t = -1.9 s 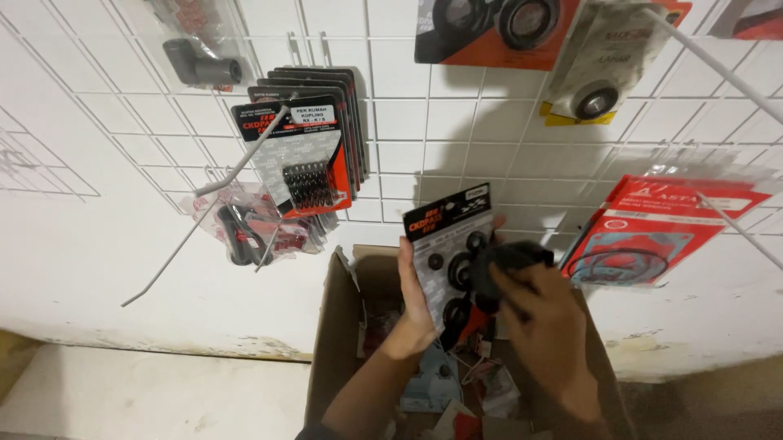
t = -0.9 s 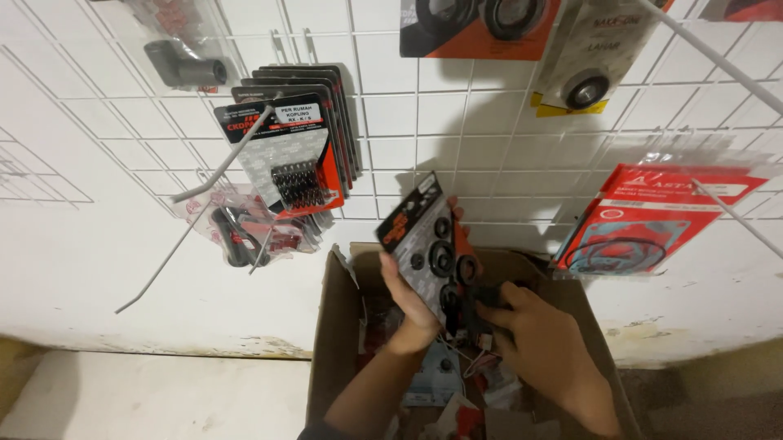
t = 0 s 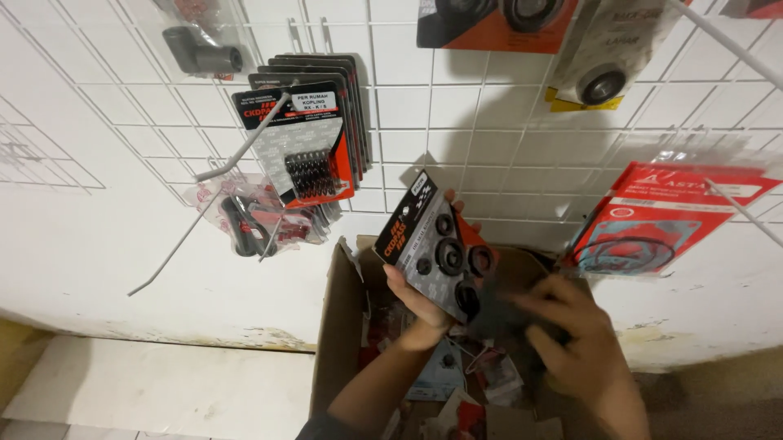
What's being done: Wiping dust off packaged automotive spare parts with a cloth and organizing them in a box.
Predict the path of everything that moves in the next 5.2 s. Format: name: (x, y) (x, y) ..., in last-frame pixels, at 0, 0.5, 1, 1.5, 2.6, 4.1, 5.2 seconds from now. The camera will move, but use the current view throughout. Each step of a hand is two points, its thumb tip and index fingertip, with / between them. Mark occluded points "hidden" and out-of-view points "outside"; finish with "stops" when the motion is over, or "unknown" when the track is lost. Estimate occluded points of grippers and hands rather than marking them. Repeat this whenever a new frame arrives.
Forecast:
black and orange blister pack of oil seals: (440, 249) (454, 258) (462, 262) (449, 255) (445, 253) (454, 259) (497, 297)
dark grey cloth: (505, 315) (481, 320) (505, 277) (514, 282) (513, 300) (496, 283) (515, 246)
left hand: (385, 267)/(427, 200) (409, 271)/(458, 209) (402, 236)/(480, 203) (382, 235)/(462, 194) (387, 240)/(463, 197) (405, 224)/(486, 207) (471, 258)/(513, 252)
right hand: (527, 338)/(498, 309) (510, 342)/(482, 319) (529, 304)/(509, 266) (534, 313)/(519, 279) (537, 320)/(513, 291) (515, 315)/(497, 279) (514, 282)/(511, 237)

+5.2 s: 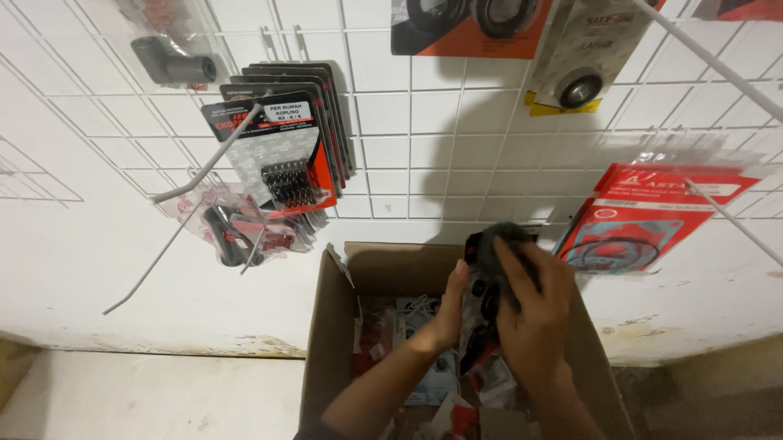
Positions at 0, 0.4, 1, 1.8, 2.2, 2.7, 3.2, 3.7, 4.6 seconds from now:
black and orange blister pack of oil seals: (487, 301) (484, 302) (488, 298) (488, 302) (491, 309) (486, 293) (473, 273) (468, 262) (437, 265)
dark grey cloth: (503, 251) (487, 257) (525, 244) (495, 261) (498, 263) (521, 249) (484, 292) (474, 292) (456, 312)
left hand: (460, 263)/(503, 256) (459, 269)/(487, 258) (459, 264)/(505, 265) (462, 270)/(480, 257) (474, 271)/(504, 257) (445, 267)/(459, 256) (454, 276)/(498, 242) (439, 261)/(486, 236) (396, 251)/(455, 218)
right hand: (502, 286)/(498, 242) (498, 292)/(485, 252) (520, 278)/(513, 240) (506, 294)/(494, 255) (504, 297)/(497, 258) (518, 286)/(503, 256) (494, 324)/(476, 284) (474, 326)/(464, 287) (465, 334)/(440, 300)

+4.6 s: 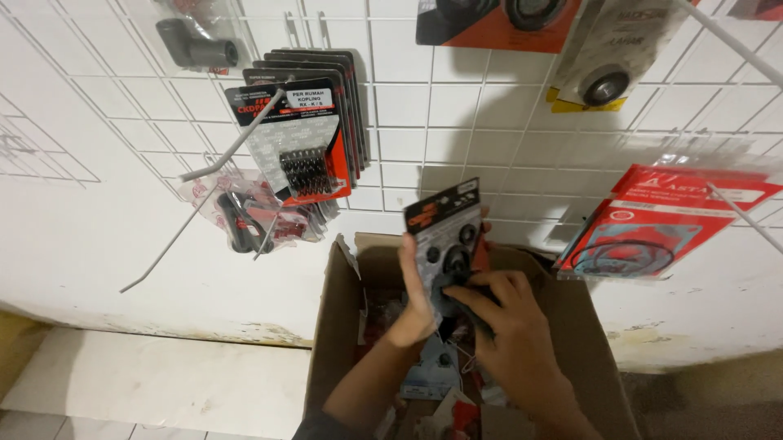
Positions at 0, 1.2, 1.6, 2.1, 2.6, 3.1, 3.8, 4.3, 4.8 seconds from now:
black and orange blister pack of oil seals: (448, 254) (444, 245) (468, 262) (427, 247) (426, 249) (438, 255) (481, 263) (498, 296) (490, 290)
dark grey cloth: (465, 302) (493, 304) (509, 256) (498, 265) (470, 305) (470, 309) (473, 271) (506, 252) (539, 238)
left hand: (407, 238)/(467, 207) (396, 242)/(448, 195) (410, 248)/(448, 224) (368, 225)/(420, 200) (377, 263)/(423, 199) (386, 264)/(439, 200) (441, 262)/(475, 242) (461, 251)/(502, 252) (439, 256)/(471, 255)
right hand: (474, 324)/(450, 289) (504, 323)/(481, 287) (512, 284)/(506, 251) (505, 278)/(492, 260) (479, 326)/(467, 292) (480, 316)/(473, 288) (493, 289)/(479, 260) (524, 272)/(508, 254) (541, 253)/(528, 235)

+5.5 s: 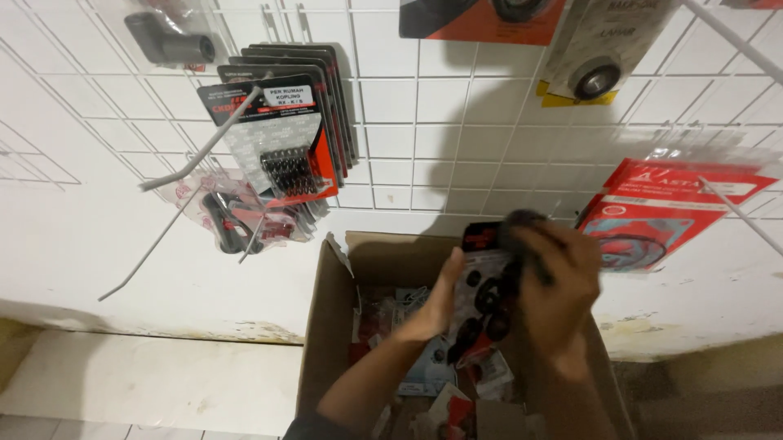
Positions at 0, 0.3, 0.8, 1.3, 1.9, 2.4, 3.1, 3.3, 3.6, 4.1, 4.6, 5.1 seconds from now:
black and orange blister pack of oil seals: (487, 291) (483, 297) (482, 282) (479, 284) (445, 252) (435, 254) (435, 255) (437, 253) (437, 264) (419, 269) (444, 264) (447, 263)
dark grey cloth: (524, 237) (492, 255) (521, 241) (502, 256) (457, 297) (459, 307) (455, 311) (460, 314) (468, 315) (482, 307) (525, 288) (495, 289)
left hand: (458, 259)/(489, 260) (463, 257)/(500, 248) (455, 238)/(473, 231) (444, 250)/(484, 242) (403, 247)/(456, 211) (391, 260)/(447, 211) (404, 283)/(435, 216) (395, 272)/(445, 213) (399, 281)/(437, 217) (380, 286)/(434, 224) (385, 254)/(455, 211) (421, 264)/(420, 235)
right hand: (526, 264)/(516, 234) (501, 278)/(491, 249) (525, 263)/(509, 251) (513, 282)/(498, 254) (466, 326)/(450, 288) (472, 318)/(452, 288) (464, 330)/(449, 301) (466, 325)/(455, 296) (485, 329)/(463, 298) (498, 323)/(474, 292) (535, 311)/(520, 272) (480, 321)/(474, 290)

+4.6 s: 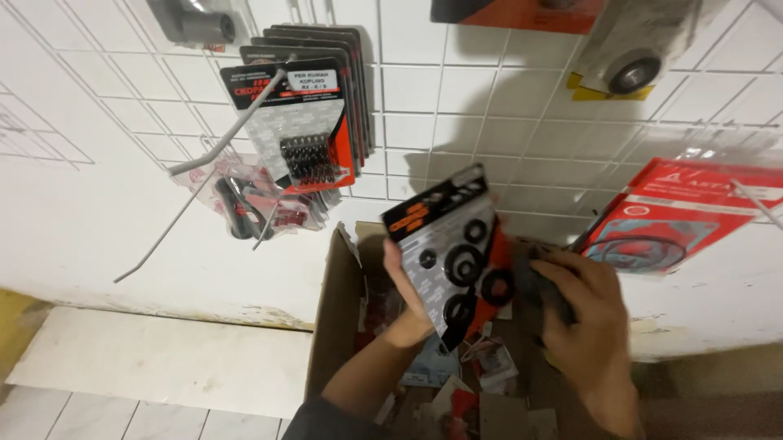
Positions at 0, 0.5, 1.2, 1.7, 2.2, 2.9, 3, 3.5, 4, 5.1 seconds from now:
black and orange blister pack of oil seals: (454, 257) (456, 256) (481, 263) (492, 277) (499, 282) (499, 294) (505, 297) (488, 287) (497, 284) (496, 295)
dark grey cloth: (536, 284) (505, 283) (513, 278) (499, 261) (531, 247) (510, 259) (528, 245) (502, 257) (518, 255) (514, 254)
left hand: (393, 245)/(467, 203) (430, 256)/(430, 226) (440, 250)/(446, 213) (465, 247)/(500, 239) (470, 244)/(509, 244) (483, 246)/(528, 244) (486, 250)/(528, 249) (465, 252)/(492, 240) (463, 265)/(479, 241) (483, 251)/(519, 245)
right hand: (546, 306)/(532, 267) (488, 315)/(483, 284) (525, 295)/(508, 267) (512, 294)/(504, 256) (539, 283)/(531, 243) (515, 286)/(509, 254) (529, 275)/(523, 241) (508, 286)/(501, 253) (525, 280)/(516, 248) (523, 285)/(515, 249)

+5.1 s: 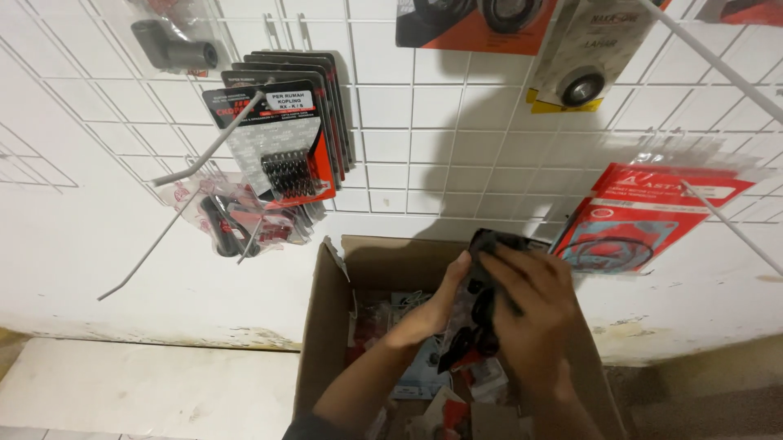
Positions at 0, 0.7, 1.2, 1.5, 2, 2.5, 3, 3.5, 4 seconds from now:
black and orange blister pack of oil seals: (477, 301) (477, 293) (480, 301) (477, 294) (480, 306) (477, 294) (467, 280) (446, 260) (464, 281)
dark grey cloth: (489, 259) (524, 246) (496, 254) (519, 248) (497, 254) (512, 246) (477, 260) (452, 287) (477, 261)
left hand: (463, 258)/(497, 252) (451, 252)/(495, 252) (458, 261)/(474, 255) (454, 252)/(496, 253) (468, 264)/(497, 257) (450, 252)/(490, 267) (438, 248)/(473, 233) (410, 236)/(453, 235) (421, 247)/(443, 230)
right hand: (500, 288)/(490, 254) (524, 274)/(513, 243) (508, 281)/(496, 248) (523, 277)/(509, 243) (498, 285)/(489, 255) (511, 279)/(497, 247) (488, 295)/(476, 267) (463, 325)/(440, 296) (491, 290)/(469, 272)

